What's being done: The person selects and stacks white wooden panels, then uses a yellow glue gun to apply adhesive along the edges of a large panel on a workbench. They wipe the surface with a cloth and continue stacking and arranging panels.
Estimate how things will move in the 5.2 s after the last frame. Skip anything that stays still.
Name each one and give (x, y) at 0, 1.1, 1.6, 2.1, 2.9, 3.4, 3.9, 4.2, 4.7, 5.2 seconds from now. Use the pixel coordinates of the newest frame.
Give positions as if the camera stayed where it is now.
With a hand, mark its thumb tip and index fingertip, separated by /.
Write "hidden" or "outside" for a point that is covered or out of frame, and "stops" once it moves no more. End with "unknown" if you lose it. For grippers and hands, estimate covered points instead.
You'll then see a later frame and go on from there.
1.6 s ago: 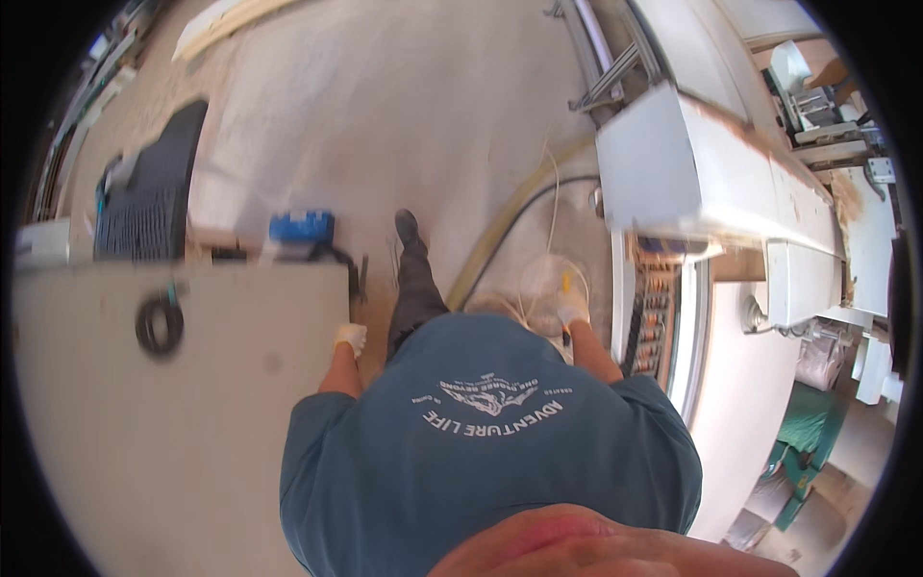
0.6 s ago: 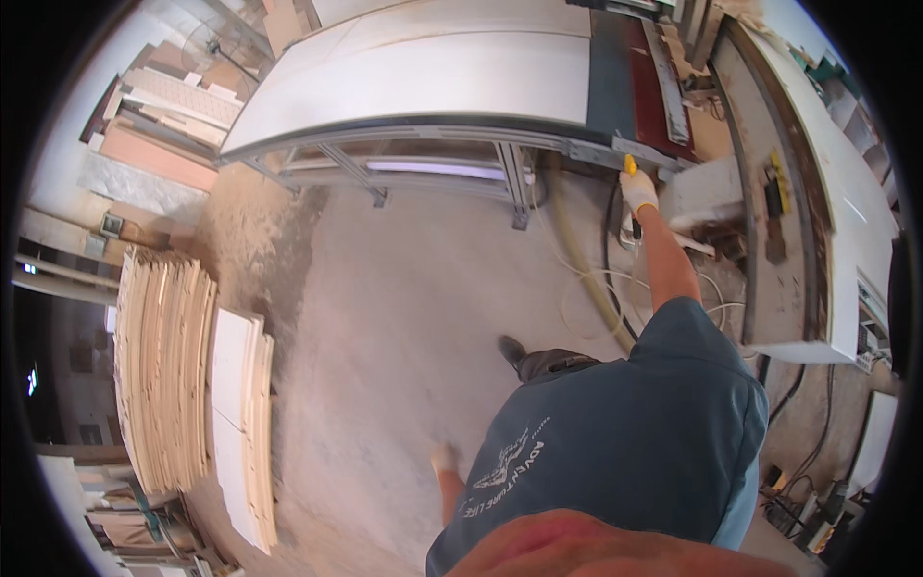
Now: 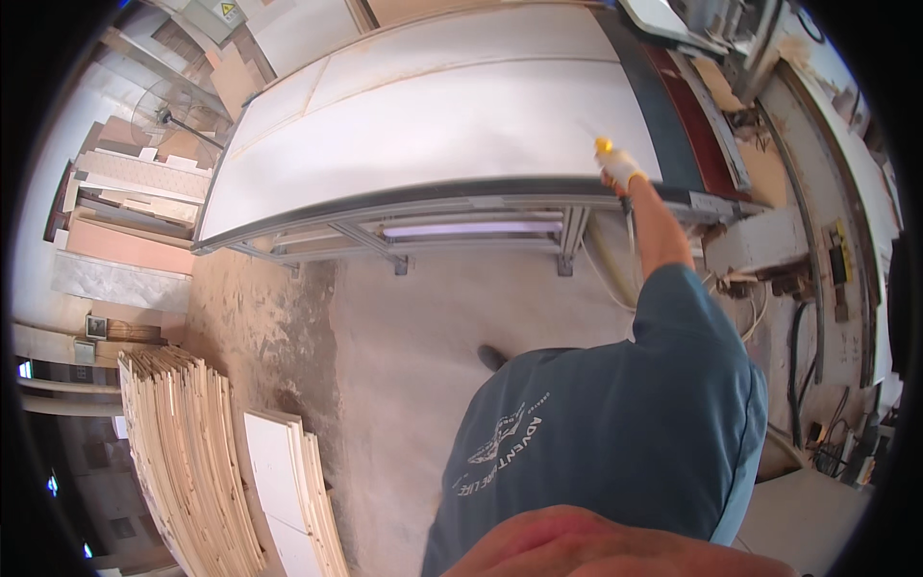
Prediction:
yellow air blow gun: (604, 149) (479, 50) (380, 78) (312, 122) (302, 197) (328, 216) (251, 303) (270, 286) (347, 384) (440, 504)
left hand: (431, 450)/(430, 454) (343, 218)/(336, 221) (354, 189)/(345, 186) (371, 179)/(360, 174) (284, 216)/(291, 213) (316, 266)/(318, 271) (228, 277)/(239, 275) (242, 273)/(250, 267) (355, 410)/(374, 388) (435, 505)/(459, 499)
right hand: (595, 155)/(600, 168) (479, 62)/(483, 66) (387, 87)/(391, 91) (324, 128)/(325, 130) (312, 205)/(317, 209) (338, 224)/(346, 224) (260, 308)/(263, 302) (278, 293)/(287, 289) (354, 381)/(368, 385) (439, 493)/(450, 499)

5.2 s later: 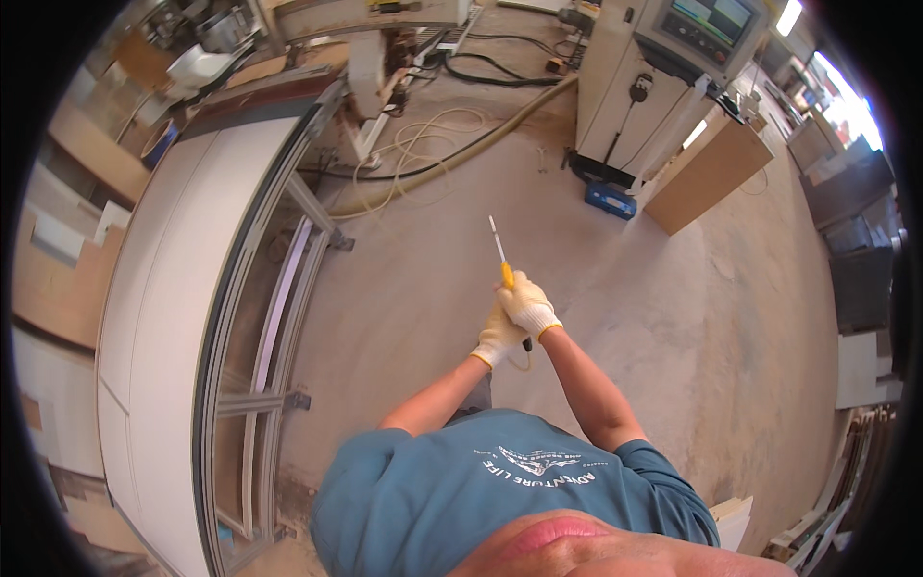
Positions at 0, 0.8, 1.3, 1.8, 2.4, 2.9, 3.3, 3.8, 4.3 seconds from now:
yellow air blow gun: (508, 277) (589, 194) (508, 97) outside outside outside stops
left hand: (532, 320)/(518, 285) (584, 209)/(564, 199) (506, 102)/(495, 102) outside outside (681, 68)/(682, 67) stops
right hand: (499, 287)/(512, 285) (605, 272)/(601, 272) (736, 126)/(738, 123) (721, 117)/(723, 106) stops

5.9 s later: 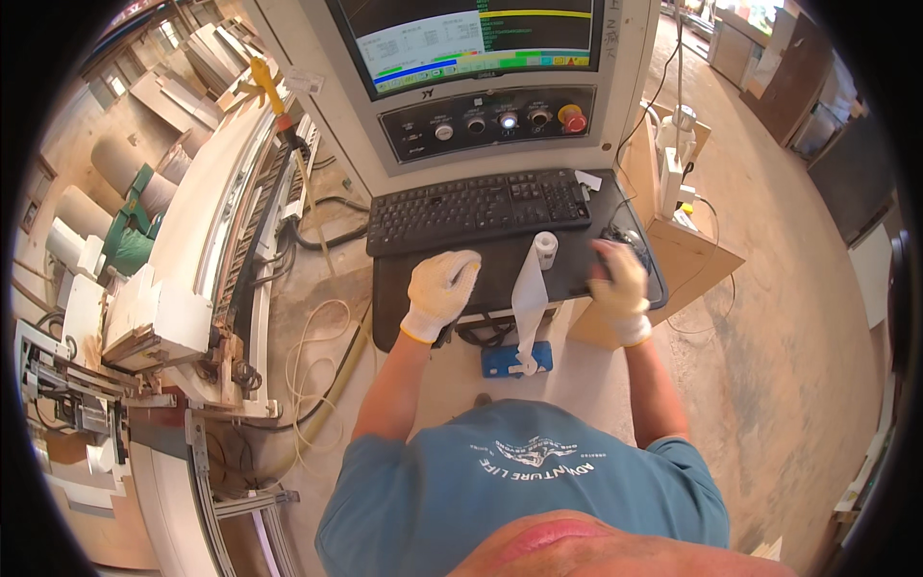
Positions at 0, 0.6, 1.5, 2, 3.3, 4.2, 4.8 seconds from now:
white label roll: (545, 248) (468, 365) outside outside outside outside outside
white backing paper strip: (528, 307) (504, 399) outside outside outside outside outside
left hand: (469, 264)/(472, 257) (499, 451)/(509, 443) outside outside outside outside outside
right hand: (592, 269)/(594, 234) (474, 355)/(459, 333) outside outside (186, 569)/(188, 568) outside outside

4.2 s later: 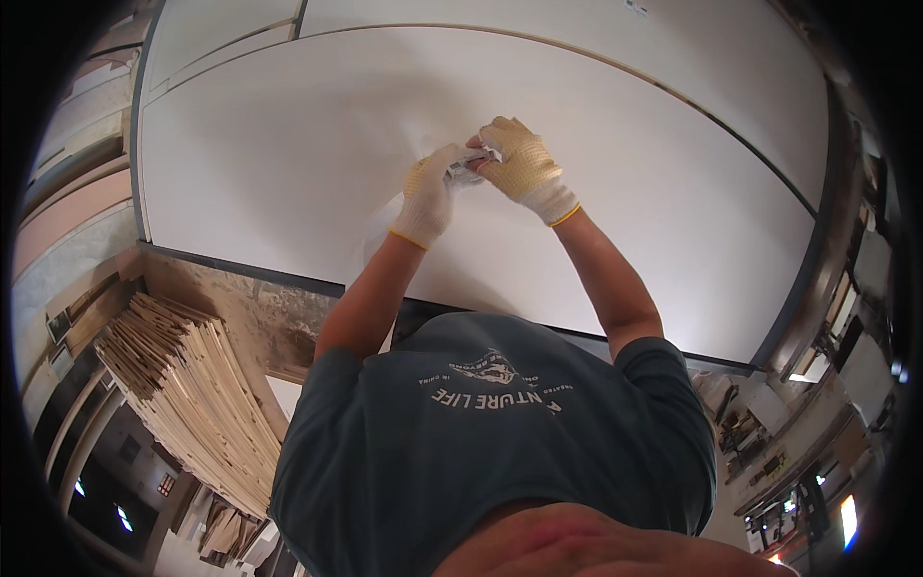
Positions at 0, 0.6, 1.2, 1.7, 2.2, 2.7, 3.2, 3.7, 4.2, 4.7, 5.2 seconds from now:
white label roll: (461, 167) (272, 300) (152, 312) (163, 255) (119, 229) (170, 183) (185, 170) (185, 175) (194, 178) (185, 179) (171, 186)
white backing paper strip: (379, 238) (318, 298) (192, 331) (180, 264) hidden hidden hidden hidden hidden hidden hidden
small printed sticker: (486, 154) (477, 176) (476, 182) (476, 182) (476, 182) (476, 182) (476, 182) (476, 182) hidden hidden hidden
small printed sticker: hidden hidden hidden (148, 207) (265, 41) (251, 47) (235, 55) stops
small printed sticker: hidden hidden hidden hidden hidden hidden hidden hidden hidden (165, 174) outside
left hand: (454, 151)/(474, 152) (250, 290)/(267, 273) (146, 312)/(147, 302) (150, 254)/(160, 243) (107, 234)/(115, 224) (163, 190)/(168, 182) (184, 163)/(191, 163) (188, 166)/(195, 165) (200, 175)/(207, 171) (191, 170)/(198, 168) (167, 193)/(177, 178)
right hand: (472, 166)/(474, 147) (496, 167)/(521, 145) (154, 306)/(146, 301) (163, 202)/(162, 198) (261, 39)/(275, 34) (254, 22)/(256, 11) (186, 171)/(192, 161) (186, 171)/(188, 166) (193, 176)/(194, 170) (186, 179)/(182, 175) outside

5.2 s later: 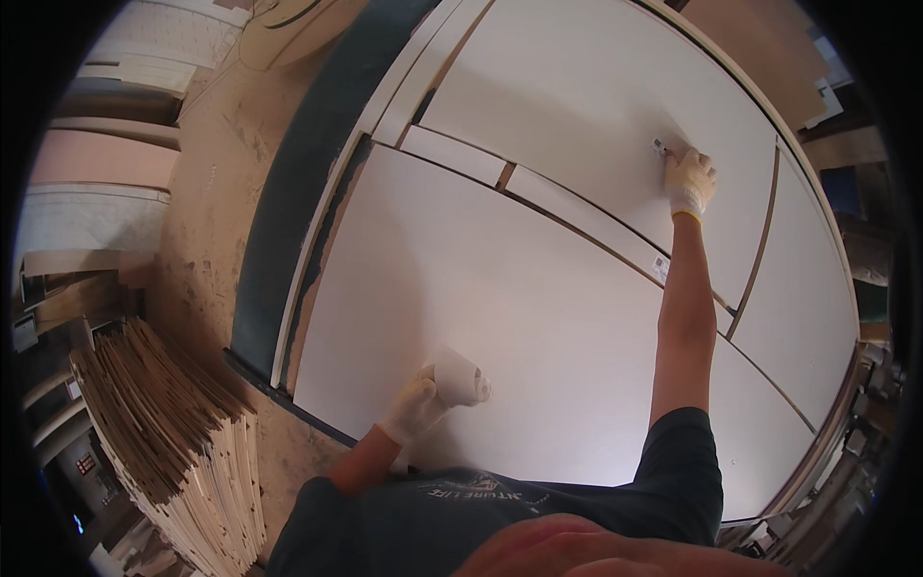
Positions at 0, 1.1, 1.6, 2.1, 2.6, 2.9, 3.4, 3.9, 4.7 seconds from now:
white label roll: (464, 382) (347, 343) (343, 353) (343, 364) (346, 383) (380, 523) outside outside outside
white backing paper strip: hidden hidden hidden hidden (329, 354) (351, 463) outside outside hidden
small printed sticker: hidden (378, 219) (438, 90) hidden hidden hidden hidden hidden hidden
left hand: (467, 398)/(473, 369) (342, 328)/(361, 331) (347, 354)/(359, 363) (350, 372)/(353, 378) (358, 397)/(371, 382) (393, 540)/(409, 529) outside outside outside
right hand: (659, 154)/(678, 148) (403, 211)/(389, 208) (439, 72)/(441, 72) (412, 57)/(405, 38) (393, 305)/(400, 304) (388, 509)/(390, 482) outside outside outside

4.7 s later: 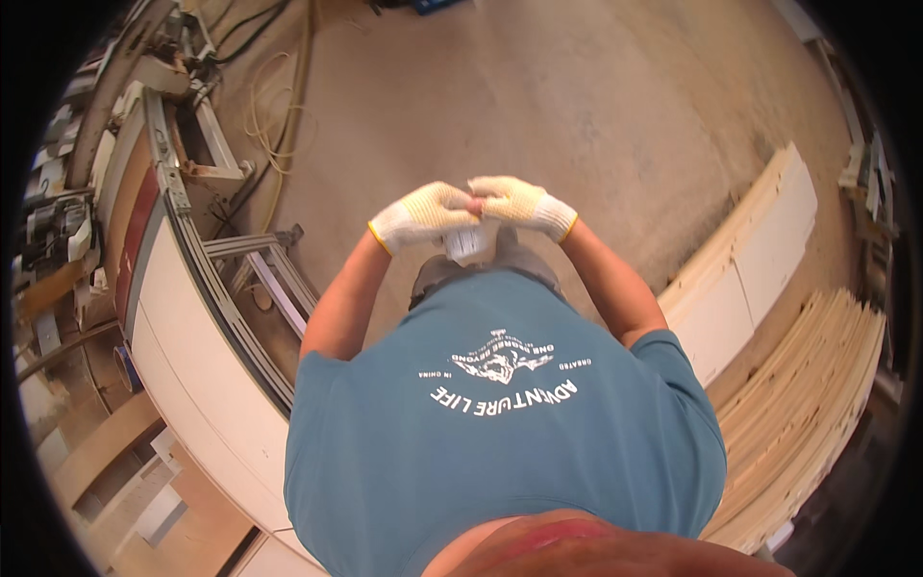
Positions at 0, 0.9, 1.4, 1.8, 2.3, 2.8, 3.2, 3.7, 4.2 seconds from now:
white label roll: (463, 241) outside hidden hidden hidden hidden hidden hidden hidden
white backing paper strip: hidden (571, 137) (524, 133) (650, 309) (645, 432) (644, 508) (607, 525) (599, 541) (600, 554)
right hand: (471, 205)/(471, 204) (604, 79)/(604, 96) (647, 106)/(627, 128) (699, 453)/(687, 449) (668, 442)/(676, 442) (643, 547)/(644, 536) (605, 519)/(608, 527) (609, 549)/(614, 549) (611, 562)/(609, 562)

